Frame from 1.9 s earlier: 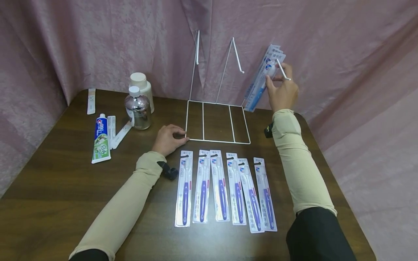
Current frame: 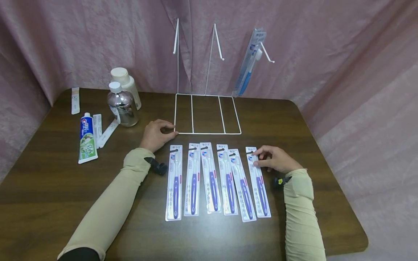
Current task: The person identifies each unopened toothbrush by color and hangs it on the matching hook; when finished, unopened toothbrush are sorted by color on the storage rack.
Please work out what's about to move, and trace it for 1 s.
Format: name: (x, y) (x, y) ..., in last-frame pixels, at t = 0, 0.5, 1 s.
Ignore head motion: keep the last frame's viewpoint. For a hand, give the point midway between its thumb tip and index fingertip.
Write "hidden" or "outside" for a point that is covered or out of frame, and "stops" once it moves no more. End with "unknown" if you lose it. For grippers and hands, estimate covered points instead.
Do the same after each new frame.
packaged purple toothbrush: (259, 182) (260, 167) (243, 103)
right hand: (252, 161) (256, 144) (245, 83)

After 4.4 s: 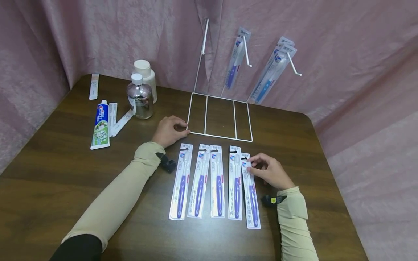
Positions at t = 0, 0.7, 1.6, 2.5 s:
packaged purple toothbrush: (251, 191) (256, 185) (250, 116) (235, 68)
right hand: (246, 167) (252, 161) (255, 99) (241, 53)

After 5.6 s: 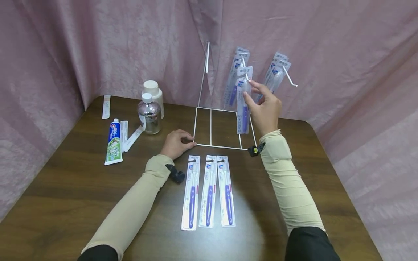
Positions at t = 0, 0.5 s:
packaged purple toothbrush: (244, 100) (235, 85)
right hand: (245, 86) (239, 73)

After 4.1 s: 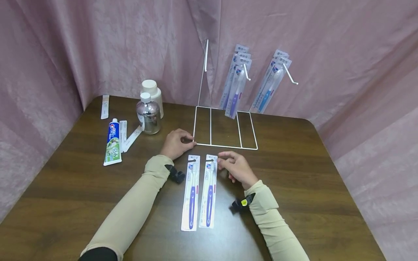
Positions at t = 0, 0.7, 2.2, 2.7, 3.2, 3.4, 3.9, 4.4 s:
packaged purple toothbrush: (208, 191) (209, 190) (235, 104) (233, 90) stops
packaged purple toothbrush: (191, 193) (191, 193) (191, 193) (191, 193) (191, 193) (190, 192) (196, 190) (216, 173)
right hand: (216, 157) (211, 168) (242, 89) (237, 102) (200, 157) (193, 166) (194, 165) (213, 149)

